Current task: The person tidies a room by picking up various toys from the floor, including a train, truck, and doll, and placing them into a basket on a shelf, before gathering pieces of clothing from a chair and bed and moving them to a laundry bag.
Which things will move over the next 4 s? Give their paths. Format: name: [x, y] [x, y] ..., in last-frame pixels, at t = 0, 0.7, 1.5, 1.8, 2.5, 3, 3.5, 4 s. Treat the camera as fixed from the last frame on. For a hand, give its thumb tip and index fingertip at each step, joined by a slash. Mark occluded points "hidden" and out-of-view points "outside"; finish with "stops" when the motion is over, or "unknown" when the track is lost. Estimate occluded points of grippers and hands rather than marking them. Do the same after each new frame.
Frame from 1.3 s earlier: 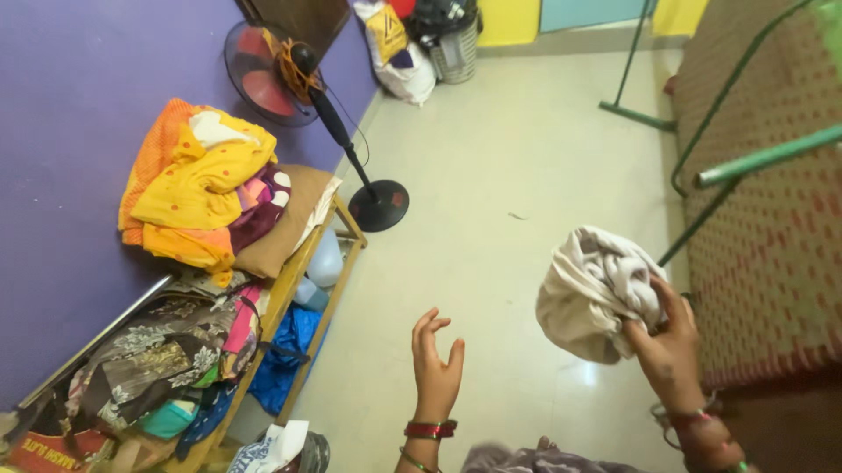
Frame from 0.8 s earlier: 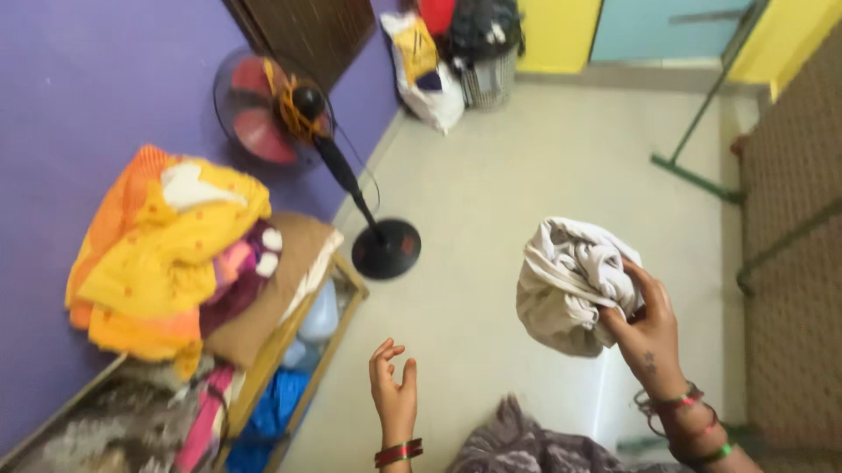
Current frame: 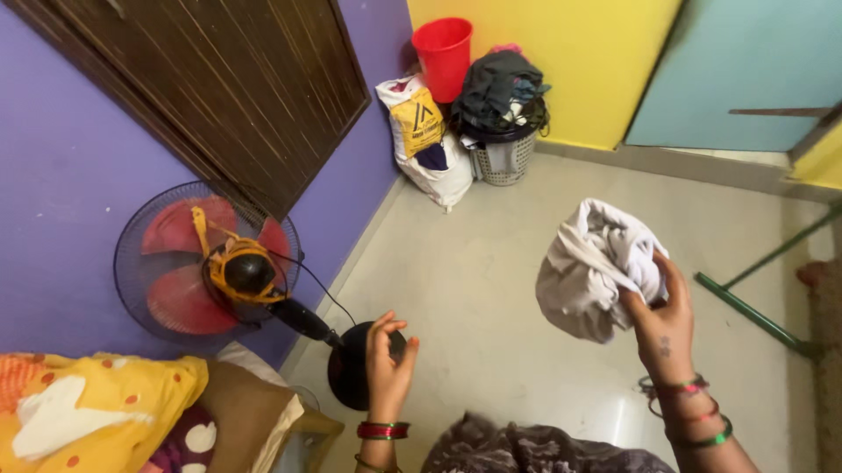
crumpled off-white cloth: [599, 269] [503, 80] [453, 23] hidden hidden hidden hidden hidden
left hand: [414, 342]/[403, 330] [415, 153]/[405, 145] [417, 207]/[404, 209] [499, 312]/[489, 325] outside outside outside unknown
right hand: [625, 291]/[654, 256] [525, 85]/[534, 69] [399, 139]/[376, 118] [436, 218]/[400, 212] outside outside unknown

